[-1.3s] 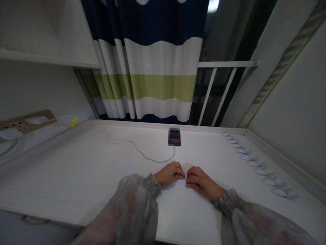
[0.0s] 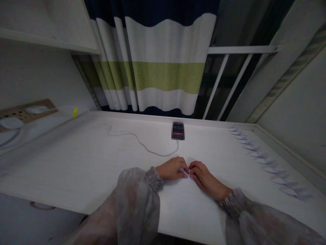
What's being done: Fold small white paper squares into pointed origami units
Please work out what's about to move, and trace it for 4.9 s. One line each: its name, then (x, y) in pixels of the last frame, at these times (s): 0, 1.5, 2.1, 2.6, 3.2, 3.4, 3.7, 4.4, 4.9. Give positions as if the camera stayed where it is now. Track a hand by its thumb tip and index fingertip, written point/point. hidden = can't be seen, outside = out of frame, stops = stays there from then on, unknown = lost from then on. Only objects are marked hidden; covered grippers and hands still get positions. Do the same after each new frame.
left hand: (187, 178)/(189, 175) (190, 181)/(189, 175) (188, 178)/(188, 174) (186, 179)/(187, 174) (185, 178)/(186, 173) (183, 179)/(187, 174) (186, 179)/(189, 165) (188, 170)/(188, 170) (186, 178)/(191, 177)
right hand: (191, 174)/(190, 176) (192, 174)/(192, 177) (192, 174)/(192, 176) (197, 176)/(195, 173) (189, 175)/(190, 171) (194, 177)/(191, 171) (194, 178)/(193, 172) (194, 170)/(193, 169) (195, 176)/(192, 179)

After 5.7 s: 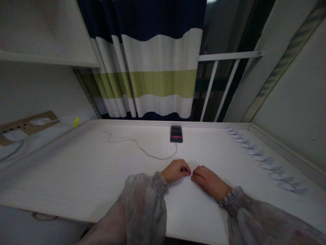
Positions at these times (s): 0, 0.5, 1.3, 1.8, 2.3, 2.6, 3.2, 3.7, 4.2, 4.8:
left hand: (189, 175)/(191, 175) (188, 177)/(191, 176) (189, 176)/(187, 177) (190, 178)/(187, 177) (189, 178)/(188, 176) (189, 178)/(188, 176) (187, 178)/(186, 176) (186, 178)/(185, 175) (186, 178)/(185, 176) (191, 182)/(193, 180)
right hand: (193, 179)/(190, 181) (192, 175)/(191, 179) (192, 173)/(191, 176) (193, 173)/(191, 176) (193, 172)/(191, 174) (193, 172)/(191, 174) (197, 174)/(194, 173) (194, 177)/(193, 172) (199, 174)/(195, 172) (196, 180)/(193, 184)

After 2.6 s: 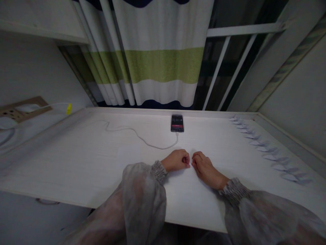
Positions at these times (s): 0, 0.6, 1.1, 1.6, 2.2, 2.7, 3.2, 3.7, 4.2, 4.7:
left hand: (189, 167)/(188, 165) (188, 168)/(186, 165) (187, 168)/(186, 165) (186, 168)/(186, 166) (192, 172)/(193, 170) (191, 168)/(194, 168) (190, 168)/(191, 167) (190, 166)/(190, 167) (190, 165)/(191, 165) (190, 162)/(191, 164)
right hand: (194, 162)/(192, 164) (197, 164)/(195, 163) (195, 166)/(194, 162) (200, 164)/(196, 162) (196, 170)/(193, 174) (198, 171)/(192, 169) (195, 172)/(193, 167) (192, 171)/(193, 169) (192, 170)/(193, 168) (192, 166)/(192, 165)

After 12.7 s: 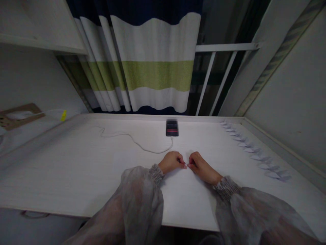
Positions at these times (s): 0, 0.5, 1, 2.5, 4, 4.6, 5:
white origami paper: (186, 165) (188, 164) (186, 164) (184, 161) (185, 163) (179, 145) (182, 149)
left hand: (187, 169)/(183, 165) (186, 169)/(183, 165) (187, 169)/(183, 166) (185, 167)/(185, 167) (189, 161)/(185, 161) (181, 149)/(179, 142) (185, 153)/(183, 146)
right hand: (190, 165)/(191, 164) (194, 166)/(193, 164) (187, 167)/(190, 164) (188, 162)/(189, 162) (188, 161)/(186, 160) (185, 156)/(181, 150) (185, 155)/(184, 149)

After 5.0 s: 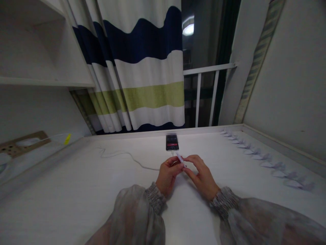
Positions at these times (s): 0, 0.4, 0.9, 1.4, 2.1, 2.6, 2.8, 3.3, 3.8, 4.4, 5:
left hand: (184, 164)/(182, 158) (185, 165)/(183, 158) (185, 166)/(184, 159) (186, 167)/(185, 159) (187, 168)/(187, 160) (188, 169)/(188, 160) (188, 169)/(188, 161) (189, 170)/(189, 162) (188, 169)/(188, 162) (189, 169)/(189, 167) (187, 167)/(188, 166)
right hand: (185, 168)/(183, 161) (186, 167)/(184, 162) (187, 166)/(185, 164) (188, 162)/(186, 162) (188, 164)/(185, 165) (189, 164)/(189, 166) stops

